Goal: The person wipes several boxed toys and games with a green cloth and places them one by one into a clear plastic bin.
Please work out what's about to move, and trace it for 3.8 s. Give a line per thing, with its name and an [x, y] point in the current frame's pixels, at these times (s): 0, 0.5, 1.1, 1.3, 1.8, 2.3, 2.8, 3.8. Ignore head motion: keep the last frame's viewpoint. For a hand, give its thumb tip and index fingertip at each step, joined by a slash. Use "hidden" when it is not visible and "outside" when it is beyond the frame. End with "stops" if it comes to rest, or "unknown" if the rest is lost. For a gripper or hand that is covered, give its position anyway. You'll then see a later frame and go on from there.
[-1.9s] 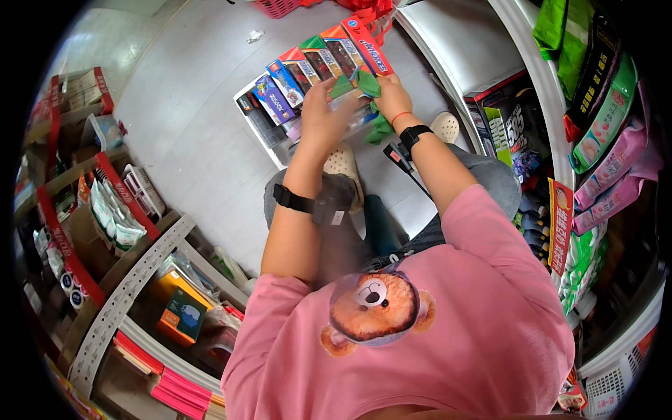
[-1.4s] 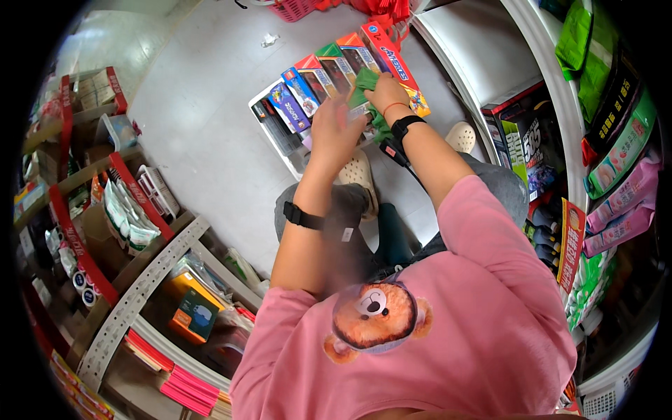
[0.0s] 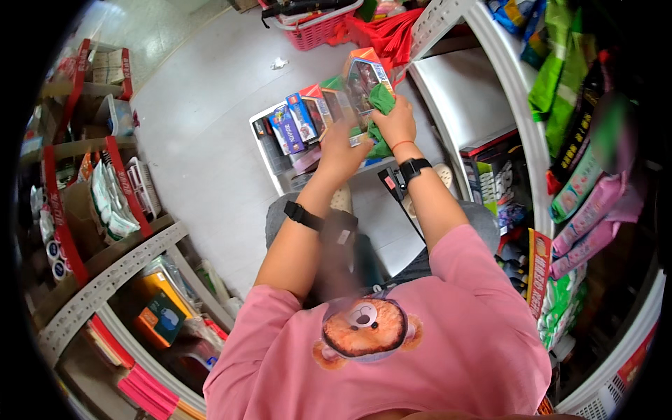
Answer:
green cloth: [381, 103] [452, 203] [379, 206] [383, 231] [446, 192] [459, 184] [413, 174] [455, 201]
orange action figure box: [366, 80] [398, 127] [404, 196] [377, 178] [385, 162] [401, 171] [397, 193] [401, 190]
left hand: [372, 142]/[354, 121] [347, 153]/[356, 142] [376, 226]/[368, 204] [351, 220]/[351, 202] [384, 224]/[369, 191] [363, 215]/[364, 191] [390, 227]/[372, 195] [336, 220]/[346, 185]
right hand: [375, 112]/[394, 99] [475, 156]/[462, 152] [402, 205]/[386, 190] [398, 214]/[380, 213] [409, 206]/[417, 171] [442, 188]/[431, 172] [426, 189]/[430, 173] [486, 167]/[472, 153]

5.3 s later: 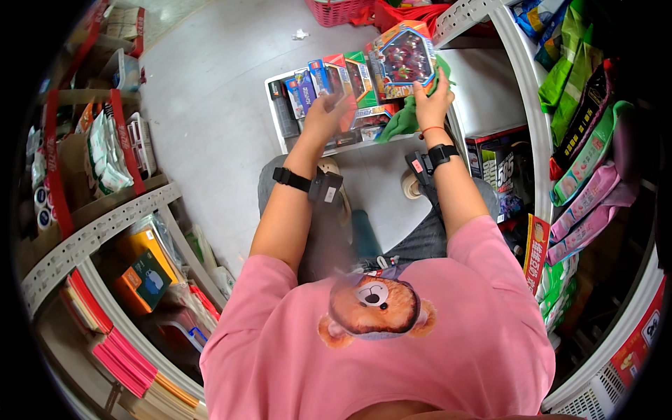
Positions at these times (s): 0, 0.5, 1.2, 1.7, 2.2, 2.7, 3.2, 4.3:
green cloth: [403, 120] [395, 114] [409, 119] [412, 120] [413, 127] [457, 150] [404, 150] [355, 141]
orange action figure box: [402, 62] [380, 73] [383, 68] stops
orange action figure box: [372, 113] [372, 113] [372, 113] [364, 115] [380, 121] [404, 152] [373, 173] [384, 117]
left hand: [350, 103]/[336, 97] [349, 105]/[335, 96] [353, 105]/[336, 95] [348, 106]/[337, 95] [354, 106]/[341, 83] [376, 139]/[368, 100] [365, 137]/[363, 116] [345, 85]/[349, 80]
right hand: [414, 84]/[441, 71] [395, 95]/[404, 87] [385, 117]/[383, 101] [389, 116]/[383, 108] [418, 122]/[413, 101] [451, 129]/[462, 98] [415, 120]/[400, 87] [383, 153]/[368, 147]

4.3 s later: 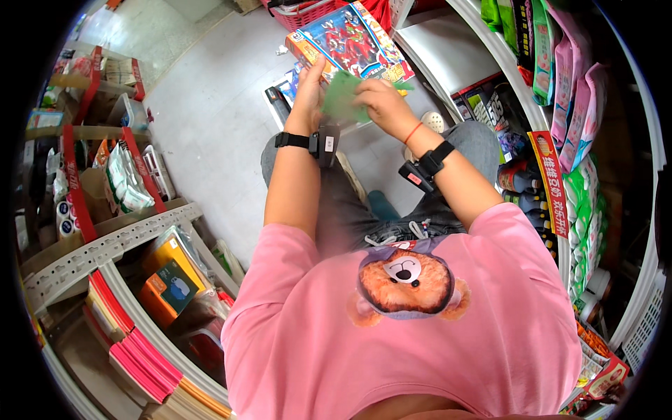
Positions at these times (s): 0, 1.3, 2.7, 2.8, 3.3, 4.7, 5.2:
green cloth: [342, 99] [413, 98] [432, 102] [429, 98] [413, 100] [395, 110] [382, 85]
orange action figure box: [350, 55] [366, 72] [394, 66] [393, 66] [369, 73] [359, 94] [359, 94]
blue building block box: hidden hidden hidden [376, 108] [332, 112] [315, 86] [381, 117]
left hand: [322, 57]/[325, 56] [311, 85]/[290, 75] [359, 112]/[358, 108] [362, 109]/[363, 105] [319, 123]/[320, 106] [312, 103]/[298, 89] [362, 101]/[359, 104]
right hand: [369, 103]/[355, 100] [403, 82]/[404, 59] [430, 90]/[436, 68] [428, 88]/[433, 66] [405, 85]/[406, 61] [396, 91]/[401, 79] [381, 81]/[379, 63]

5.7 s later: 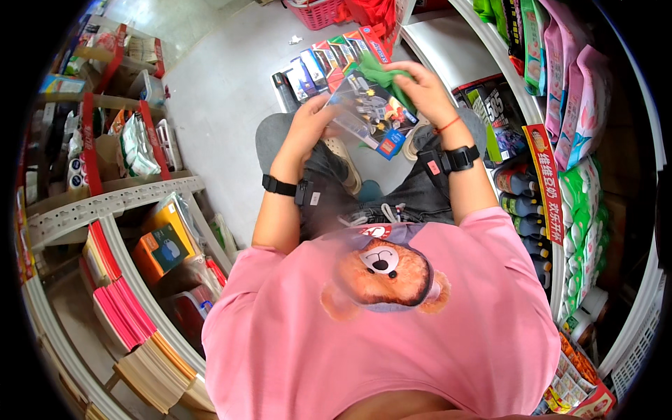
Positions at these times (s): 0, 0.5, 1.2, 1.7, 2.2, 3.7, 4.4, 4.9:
green cloth: [382, 76] [393, 102] [409, 127] hidden hidden hidden hidden [381, 130]
blue building block box: [372, 113] [326, 71] [372, 85] [375, 98] [372, 100] [374, 104] [367, 96] [374, 106]
left hand: [336, 105]/[343, 104] [321, 96]/[325, 94] [351, 103]/[350, 94] [317, 75]/[305, 65] [328, 73]/[318, 65] [340, 71]/[327, 61] [343, 70]/[330, 59] [346, 71]/[334, 61]
right hand: [398, 78]/[389, 71] [397, 76]/[398, 70] [394, 93]/[397, 87] [396, 105]/[390, 88] [387, 100]/[377, 93] [386, 105]/[377, 98] [374, 95]/[371, 91] [379, 110]/[377, 108]

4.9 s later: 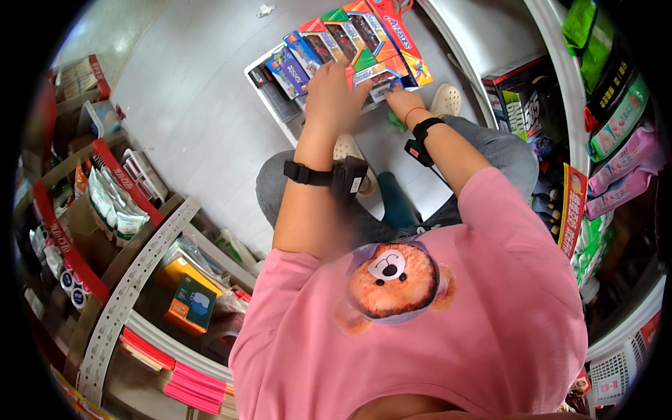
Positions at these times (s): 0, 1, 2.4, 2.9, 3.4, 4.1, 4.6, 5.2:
green cloth: [396, 121] [379, 77] [490, 147] [486, 131] [380, 103] [487, 91] [376, 127] [440, 128]
orange action figure box: [369, 30] [370, 22] [472, 95] [415, 126] [430, 138] [398, 78] [390, 55] [395, 75]
left hand: [368, 82]/[344, 62] [377, 89]/[358, 67] [415, 100]/[391, 60] [389, 143]/[370, 109] [406, 155]/[389, 114] [361, 99]/[354, 85] [341, 89]/[345, 82] [334, 93]/[350, 86]
right hand: [392, 96]/[388, 93] [377, 58]/[390, 38] [537, 98]/[531, 81] [538, 101]/[521, 80] [381, 126]/[380, 112] [490, 89]/[498, 70] [388, 144]/[370, 130] [458, 90]/[452, 68]

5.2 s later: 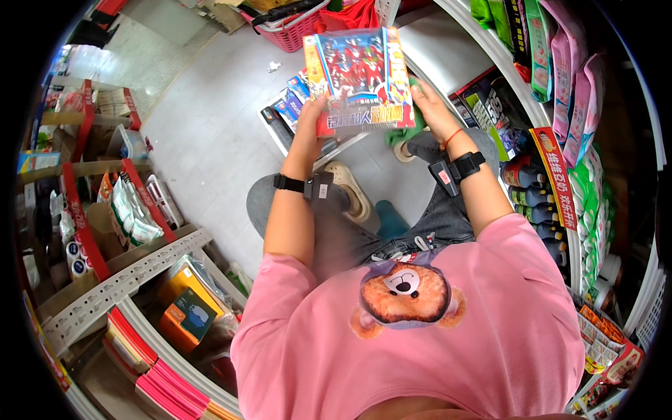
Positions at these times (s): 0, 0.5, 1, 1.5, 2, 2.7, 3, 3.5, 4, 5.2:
green cloth: [407, 124] [372, 130] [446, 130] [430, 113] [388, 94] [376, 100] [371, 99] [361, 116] [355, 109] [405, 80]
orange action figure box: [359, 81] [343, 59] [382, 108] [393, 53] [363, 48] [351, 58] [346, 67] stops
green action figure box: [329, 75] [329, 75] [329, 75] [329, 75] [329, 75] [329, 75] [329, 75] [331, 74] [330, 68] [371, 111]
left hand: [319, 95]/[331, 96] [352, 98]/[333, 89] [357, 133]/[353, 102] [350, 118]/[326, 89] [357, 123]/[341, 99] [362, 123]/[351, 105] [354, 118]/[336, 105] [351, 120]/[334, 105] [353, 120]/[339, 105] [366, 122]/[349, 100]
right hand: [410, 87]/[407, 77] [385, 117]/[376, 104] [429, 119]/[430, 77] [423, 84]/[433, 73] [381, 62]/[405, 59] [364, 79]/[386, 72] [358, 82]/[369, 71] [349, 105]/[356, 86] [345, 93]/[358, 78] [394, 63]/[395, 43]

